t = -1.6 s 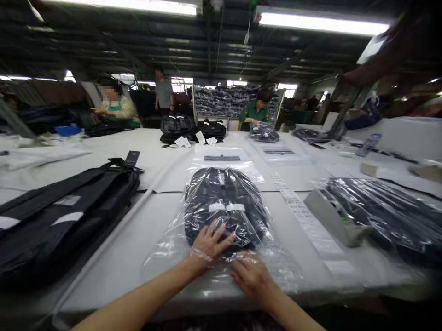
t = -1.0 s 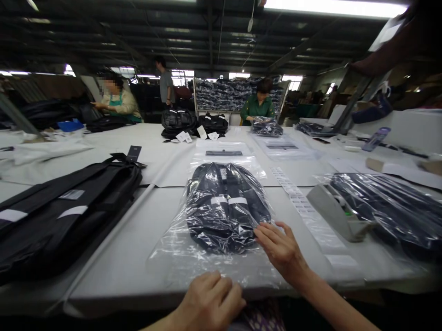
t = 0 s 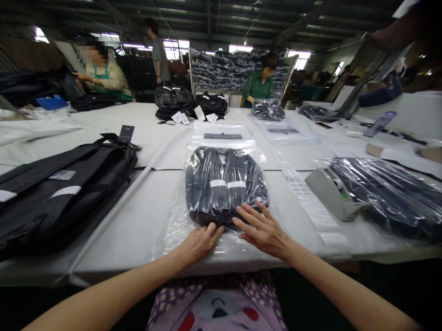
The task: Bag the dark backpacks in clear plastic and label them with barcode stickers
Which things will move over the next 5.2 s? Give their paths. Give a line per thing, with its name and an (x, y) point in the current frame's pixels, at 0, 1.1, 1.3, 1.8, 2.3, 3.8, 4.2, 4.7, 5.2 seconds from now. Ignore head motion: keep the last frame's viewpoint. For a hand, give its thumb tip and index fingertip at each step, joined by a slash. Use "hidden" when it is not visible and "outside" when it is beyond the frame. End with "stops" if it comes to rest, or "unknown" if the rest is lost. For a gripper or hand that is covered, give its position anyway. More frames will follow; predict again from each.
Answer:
left hand: (211, 236)/(223, 227) (209, 239)/(217, 238) (213, 230)/(225, 225) (209, 235)/(220, 225) (208, 234)/(220, 232) (231, 224)/(245, 220) (228, 231)/(245, 220) (227, 230)/(246, 218) (223, 225)/(228, 225)
right hand: (245, 233)/(236, 221) (249, 229)/(241, 228) (251, 225)/(242, 226) (248, 225)/(240, 221) (254, 227)/(246, 226) (266, 239)/(254, 236) (257, 247)/(248, 240) (254, 232)/(247, 230) (251, 219)/(243, 212)

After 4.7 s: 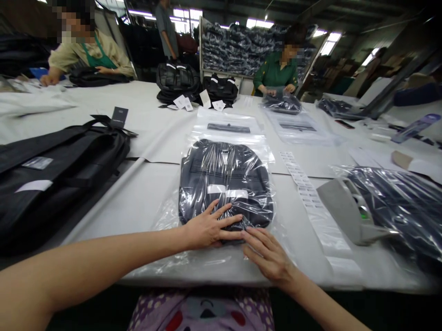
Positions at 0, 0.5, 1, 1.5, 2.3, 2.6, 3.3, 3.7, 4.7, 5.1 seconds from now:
left hand: (221, 244)/(245, 235) (216, 241)/(222, 241) (202, 251)/(207, 246) (202, 230)/(202, 239) (207, 209)/(204, 226) (206, 213)/(204, 224) (201, 226)/(208, 218) (205, 227)/(207, 217) (166, 219)/(172, 227) (133, 209)/(127, 204)
right hand: (252, 255)/(244, 252) (250, 238)/(242, 230) (251, 237)/(243, 231) (252, 233)/(246, 228) (246, 207)/(245, 216) (249, 206)/(246, 214) (245, 206)/(241, 208) (234, 223)/(217, 219) (234, 221)/(215, 217) (235, 218)/(215, 215)

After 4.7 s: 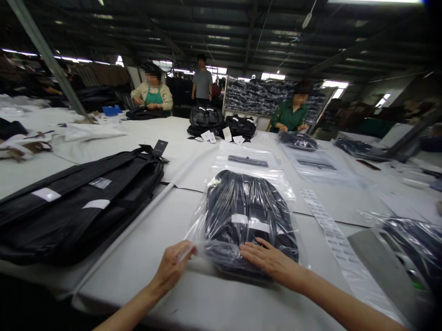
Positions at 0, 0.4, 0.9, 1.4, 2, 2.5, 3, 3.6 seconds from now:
left hand: (197, 251)/(200, 260) (169, 235)/(164, 229) (265, 255)/(261, 236) (264, 251)/(261, 240) (264, 243)/(259, 248) (260, 244)/(255, 248) (258, 244)/(255, 249) (260, 240)/(258, 246)
right hand: (260, 262)/(241, 256) (261, 260)/(241, 253) (262, 254)/(253, 233) (273, 242)/(271, 232) (310, 254)/(295, 230) (313, 281)/(310, 280) unknown

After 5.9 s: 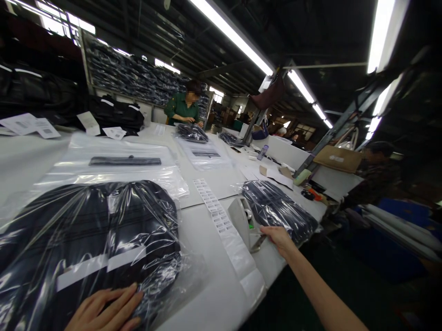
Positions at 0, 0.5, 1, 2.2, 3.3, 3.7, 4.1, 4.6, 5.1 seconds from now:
dark backpack in clear plastic bag: hidden (95, 257) (95, 270) (93, 272) (94, 268) (89, 271) (80, 272) (108, 268) (91, 277)
strip of clear tape: (260, 230) (265, 251) hidden (133, 289) hidden hidden hidden hidden hidden
right hand: (259, 228)/(261, 232) (265, 248)/(266, 251) unknown

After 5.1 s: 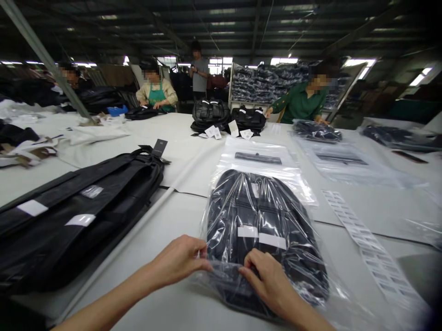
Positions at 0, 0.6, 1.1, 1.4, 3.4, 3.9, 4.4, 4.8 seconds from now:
strip of clear tape: hidden hidden hidden hidden outside outside outside (220, 255)
left hand: (212, 270)/(204, 259) (210, 242)/(200, 252) (191, 237)/(194, 235) (224, 287)/(228, 262) unknown
right hand: (243, 269)/(248, 273) (244, 260)/(245, 261) (246, 276)/(221, 267) (248, 272)/(229, 256) outside unknown

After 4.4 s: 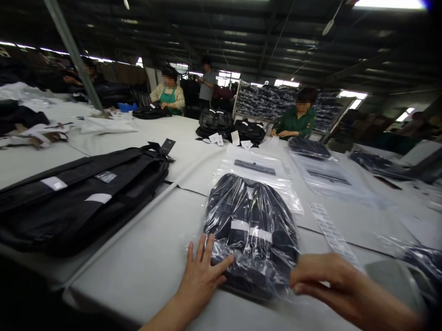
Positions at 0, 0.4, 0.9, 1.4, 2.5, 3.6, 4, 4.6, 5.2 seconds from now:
dark backpack in clear plastic bag: (251, 232) (246, 231) (244, 228) (244, 224) (247, 231) (235, 215) (226, 235) (238, 241) (243, 240)
strip of clear tape: (288, 290) (215, 241) hidden hidden hidden hidden hidden hidden hidden
left hand: (214, 271)/(233, 256) (217, 275)/(232, 255) (218, 276)/(231, 255) (199, 257)/(206, 239) (200, 256)/(205, 237) (242, 188)/(240, 176) (295, 297)/(299, 272) unknown
right hand: (287, 290)/(283, 302) (221, 242)/(220, 248) (219, 216)/(224, 212) (209, 243)/(210, 223) (305, 266)/(302, 271) (258, 213)/(256, 211) (296, 236)/(279, 241) (283, 228)/(278, 229) (267, 242)/(268, 226)

